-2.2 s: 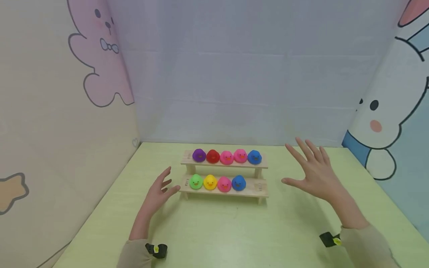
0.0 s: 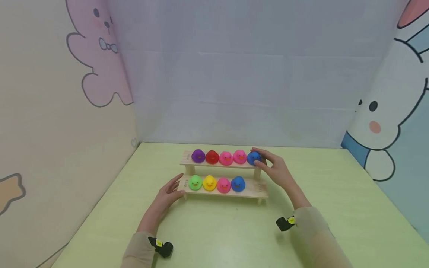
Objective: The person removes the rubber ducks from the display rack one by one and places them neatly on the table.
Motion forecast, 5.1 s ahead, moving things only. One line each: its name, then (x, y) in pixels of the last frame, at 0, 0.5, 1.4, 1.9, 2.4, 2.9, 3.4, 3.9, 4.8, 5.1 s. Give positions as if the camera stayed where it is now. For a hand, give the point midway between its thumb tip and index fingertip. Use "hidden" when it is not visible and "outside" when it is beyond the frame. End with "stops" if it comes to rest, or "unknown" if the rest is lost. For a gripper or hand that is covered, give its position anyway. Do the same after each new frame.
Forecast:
blue rubber duck: (254, 158) (266, 148) (274, 164) stops
right hand: (253, 155) (265, 146) (273, 162) (274, 163) (273, 163) (273, 164) (273, 164) (273, 162) (272, 152) (267, 143)

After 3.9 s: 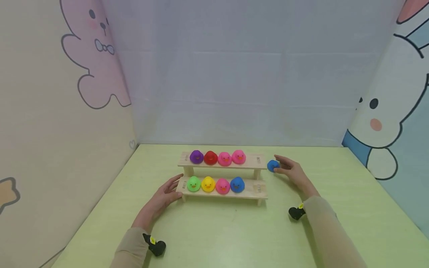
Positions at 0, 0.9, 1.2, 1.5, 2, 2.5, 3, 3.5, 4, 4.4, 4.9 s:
pink rubber duck: (239, 157) (239, 157) (239, 157) (239, 157) (239, 157) (238, 157) (238, 156) (239, 157) (245, 148) (259, 141) (276, 143)
right hand: (273, 162) (272, 152) (266, 143) (255, 141) (239, 152) (237, 156) (237, 156) (237, 155) (245, 147) (260, 139) (277, 142)

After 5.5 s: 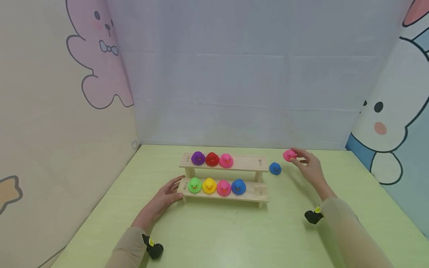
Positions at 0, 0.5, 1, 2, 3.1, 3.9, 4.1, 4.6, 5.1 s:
pink rubber duck: (290, 156) (293, 165) (293, 170) stops
right hand: (290, 153) (294, 161) (294, 167) (294, 167) (294, 166) (283, 145) (275, 142) (252, 141) (231, 147)

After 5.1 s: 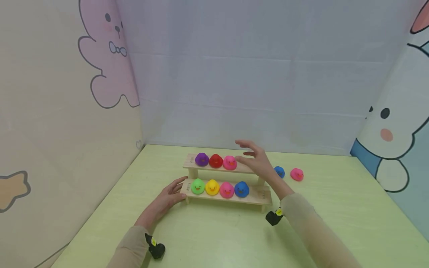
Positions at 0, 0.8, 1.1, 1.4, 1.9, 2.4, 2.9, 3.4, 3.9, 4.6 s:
pink rubber duck: (230, 162) (230, 163) (230, 163) (229, 163) (229, 163) (229, 163) (229, 162) (230, 162) (246, 150) (287, 150)
right hand: (235, 149) (229, 160) (229, 161) (229, 162) (229, 161) (229, 161) (229, 161) (229, 160) (246, 149) (287, 149)

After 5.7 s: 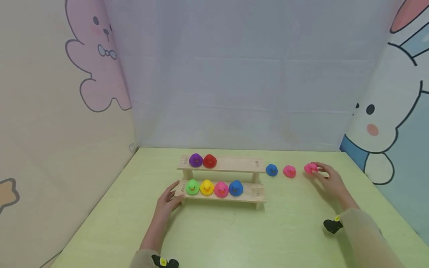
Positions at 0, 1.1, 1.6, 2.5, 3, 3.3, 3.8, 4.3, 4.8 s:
right hand: (311, 167) (311, 171) (310, 171) (311, 171) (310, 171) (308, 162) (283, 144) (250, 141) (228, 144)

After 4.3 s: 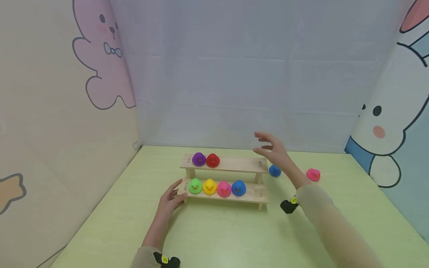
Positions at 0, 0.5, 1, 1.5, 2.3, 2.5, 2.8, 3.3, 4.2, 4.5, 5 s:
red rubber duck: (212, 160) (212, 160) (212, 160) (212, 160) (214, 160) (215, 160) (215, 160) (216, 160) (219, 160) (227, 163) (247, 160)
right hand: (254, 141) (231, 144) (217, 150) (212, 158) (213, 159) (214, 159) (214, 159) (214, 158) (218, 160) (226, 162) (246, 160)

